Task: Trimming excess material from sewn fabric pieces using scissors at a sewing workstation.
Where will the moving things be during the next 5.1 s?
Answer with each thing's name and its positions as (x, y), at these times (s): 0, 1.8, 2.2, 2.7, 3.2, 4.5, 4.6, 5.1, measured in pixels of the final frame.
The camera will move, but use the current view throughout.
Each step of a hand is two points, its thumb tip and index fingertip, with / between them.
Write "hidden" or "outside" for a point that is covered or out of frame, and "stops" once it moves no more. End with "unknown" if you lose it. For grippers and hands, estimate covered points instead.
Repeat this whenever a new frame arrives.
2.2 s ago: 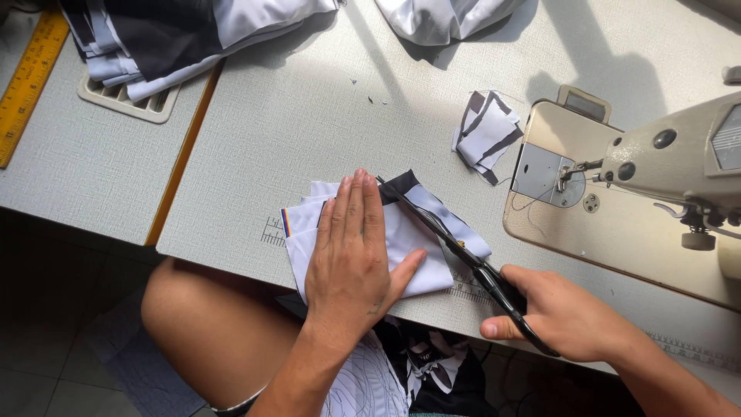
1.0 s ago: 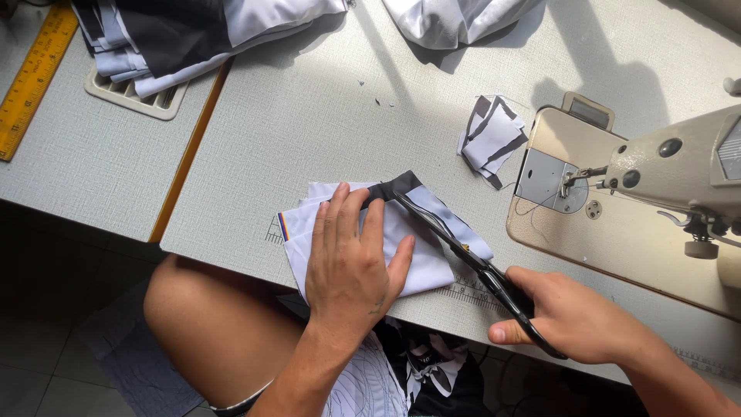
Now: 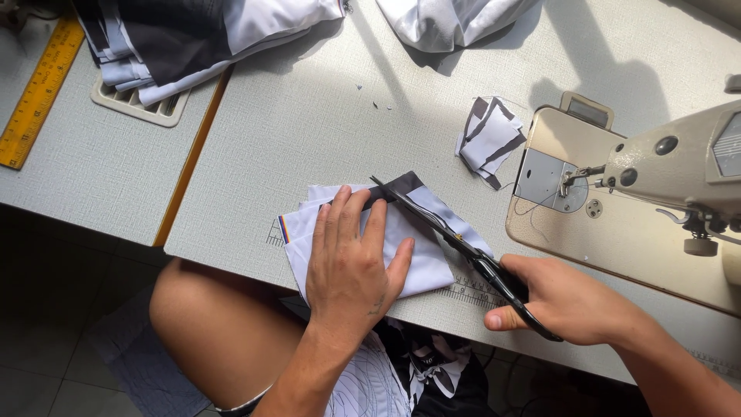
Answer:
black tailor's scissors: (468, 251) hidden (521, 272) (537, 276) (465, 259) (480, 349) (473, 349) (460, 349)
curved black and white fabric strip: hidden (433, 213) (432, 196) (469, 188) stops
left hand: (409, 241)/(382, 203) (409, 233)/(373, 184) (396, 239)/(359, 189) (393, 241)/(350, 187) (396, 240)/(339, 183) (394, 222)/(354, 173) (383, 222)/(346, 176) (378, 226)/(348, 183)

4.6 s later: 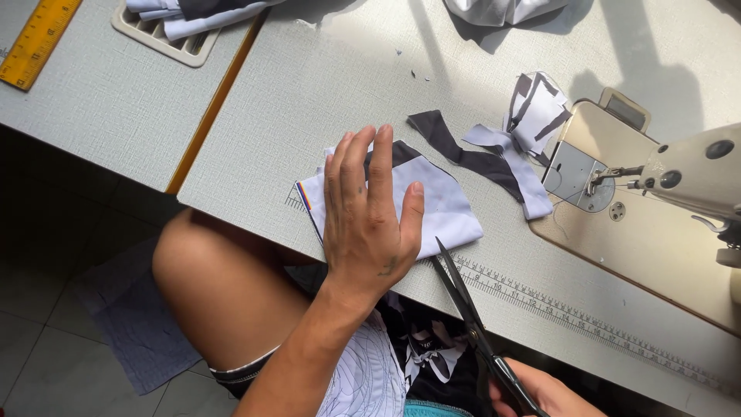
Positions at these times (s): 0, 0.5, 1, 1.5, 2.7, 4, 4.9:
black tailor's scissors: (477, 330) (468, 327) (467, 325) (467, 320) (455, 315) (451, 310) (458, 303)
folded white fabric with black stripe: (398, 199) (398, 199) (398, 199) (398, 199) (412, 199) (429, 223) (409, 235)
left hand: (414, 185)/(385, 130) (410, 188)/(388, 137) (440, 254)/(430, 230) (425, 242)/(420, 245) (427, 254)/(427, 256) (449, 280)/(443, 278) (401, 247)/(376, 193)
right hand: (492, 416)/(495, 403) (494, 401)/(492, 393) (480, 394)/(498, 391) (507, 395)/(486, 387) (474, 382)/(475, 381) (468, 375)/(464, 380) (484, 367)/(466, 372)

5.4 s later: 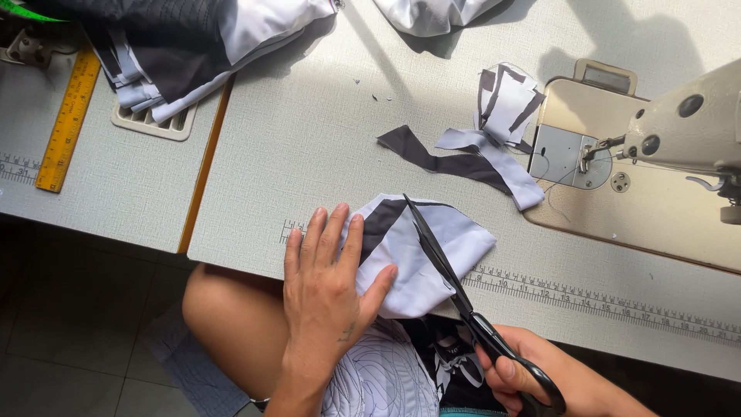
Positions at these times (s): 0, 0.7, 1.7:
black tailor's scissors: (465, 308) (464, 296) (461, 291)
left hand: (392, 267)/(360, 218) (393, 267)/(379, 224) (391, 272)/(378, 230)
right hand: (497, 364)/(496, 374) (503, 352)/(494, 361) (491, 343)/(496, 352)

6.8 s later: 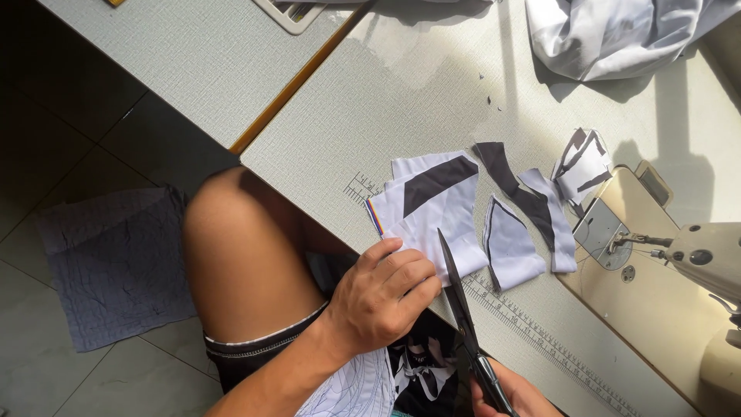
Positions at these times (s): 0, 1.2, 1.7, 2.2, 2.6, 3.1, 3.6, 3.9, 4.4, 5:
black tailor's scissors: (468, 334) (456, 323) (449, 305) (449, 287) (449, 267) (453, 262) (496, 253) (549, 263) (548, 271) (574, 267)
folded white fabric with black stripe: (431, 217) (436, 215) (447, 212) (461, 214) (462, 216) (479, 215) (544, 225) stops
white fabric piece with multicolored edge: hidden hidden hidden hidden hidden hidden (489, 254) (449, 249) (612, 310) (604, 270)
left hand: (426, 277)/(438, 282) (433, 289)/(428, 290) (434, 292)/(430, 289) (433, 292)/(430, 289) (434, 298)/(431, 290) (432, 292)/(430, 289) (414, 266)/(413, 237) (393, 218)/(380, 169) (471, 272)/(475, 263) (504, 241)/(489, 240)
right hand: (467, 410)/(478, 399) (480, 394)/(469, 394) (473, 382)/(463, 385) (457, 352)/(462, 357) (444, 319)/(460, 349) (460, 314)/(476, 335) (506, 327)/(508, 325) (557, 334)/(540, 319) (538, 344)/(543, 336) (586, 345)/(552, 323)

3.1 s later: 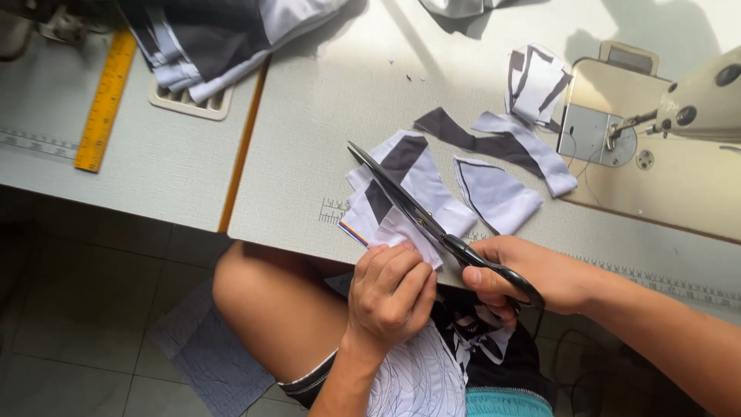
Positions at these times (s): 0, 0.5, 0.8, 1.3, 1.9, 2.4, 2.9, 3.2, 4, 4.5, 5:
black tailor's scissors: (440, 234) (479, 207) (554, 187) (569, 191) (582, 179) (585, 178) (586, 177) (583, 174) (596, 174) (606, 163) (602, 159)
folded white fabric with black stripe: (415, 191) (462, 177) (462, 177) (462, 177) (462, 177) (462, 177) (462, 177) hidden hidden hidden hidden
curved black and white fabric strip: (509, 146) (509, 146) (509, 146) (509, 146) (509, 146) (509, 146) (509, 146) (509, 146) (509, 146) (546, 137) (511, 142)
white fabric wedge with black edge: (498, 197) (498, 197) (498, 197) (498, 197) (498, 197) (498, 197) (494, 185) (491, 174) (433, 201) stops
white fabric piece with multicolored edge: hidden (388, 229) (386, 232) (438, 240) (457, 203) (413, 171) (409, 141) stops
left hand: (430, 269)/(428, 267) (401, 254)/(387, 231) (371, 220)/(337, 186) (435, 242)/(434, 233) (461, 199)/(452, 202) (467, 232)/(440, 222) (501, 228)/(505, 230) (480, 177)/(477, 167) (527, 224)/(530, 222) (558, 146)/(529, 153) (455, 95)/(446, 107)
right hand: (461, 278)/(493, 289) (511, 271)/(525, 266) (590, 252)/(575, 243) (592, 267)/(594, 257) (626, 250)/(590, 242) (632, 251)/(594, 247) (627, 248)/(598, 241) (623, 247)/(592, 240) (641, 246)/(601, 241) (652, 235)/(611, 236) (643, 224)/(602, 228)

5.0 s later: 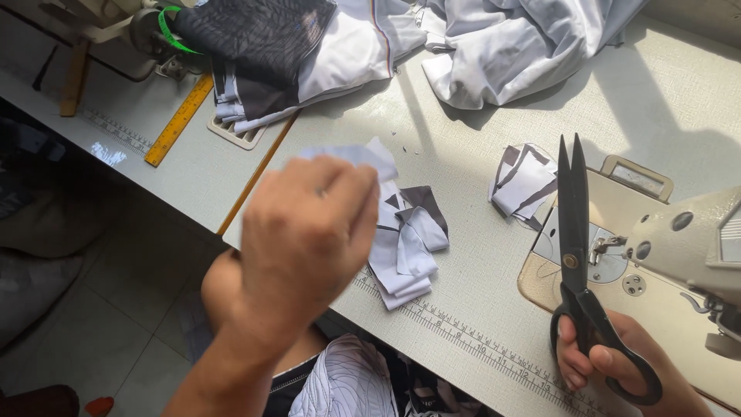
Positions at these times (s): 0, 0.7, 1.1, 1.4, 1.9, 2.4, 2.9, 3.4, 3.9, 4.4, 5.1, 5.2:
black tailor's scissors: (574, 269) (567, 262) (566, 261) (557, 263) (555, 263) (556, 260) (564, 272) (551, 327) (540, 373) (517, 343) (510, 340) (502, 338)
curved black and white fabric strip: (417, 226) (430, 216) (375, 190) (390, 230) (375, 211) stops
small stack of black and white fabric scraps: (524, 182) (524, 182) (524, 182) (524, 182) (513, 187) (406, 155) (397, 245) (405, 235) (410, 241) stops
left hand: (375, 177)/(366, 185) (409, 201)/(403, 208) (389, 199)/(390, 200) (394, 248)/(402, 238) (485, 208)/(495, 204) (395, 186)/(396, 171) (408, 289)/(398, 250) (413, 271)/(385, 236) (411, 272)/(383, 237) (408, 274)/(381, 239) (411, 277)/(383, 238) (412, 279)/(384, 240)
right hand: (594, 348)/(565, 341) (586, 344)/(561, 336) (583, 337)/(559, 335) (576, 344)/(555, 338) (570, 346)/(556, 341) (570, 339)/(550, 337) (579, 353)/(555, 345) unknown

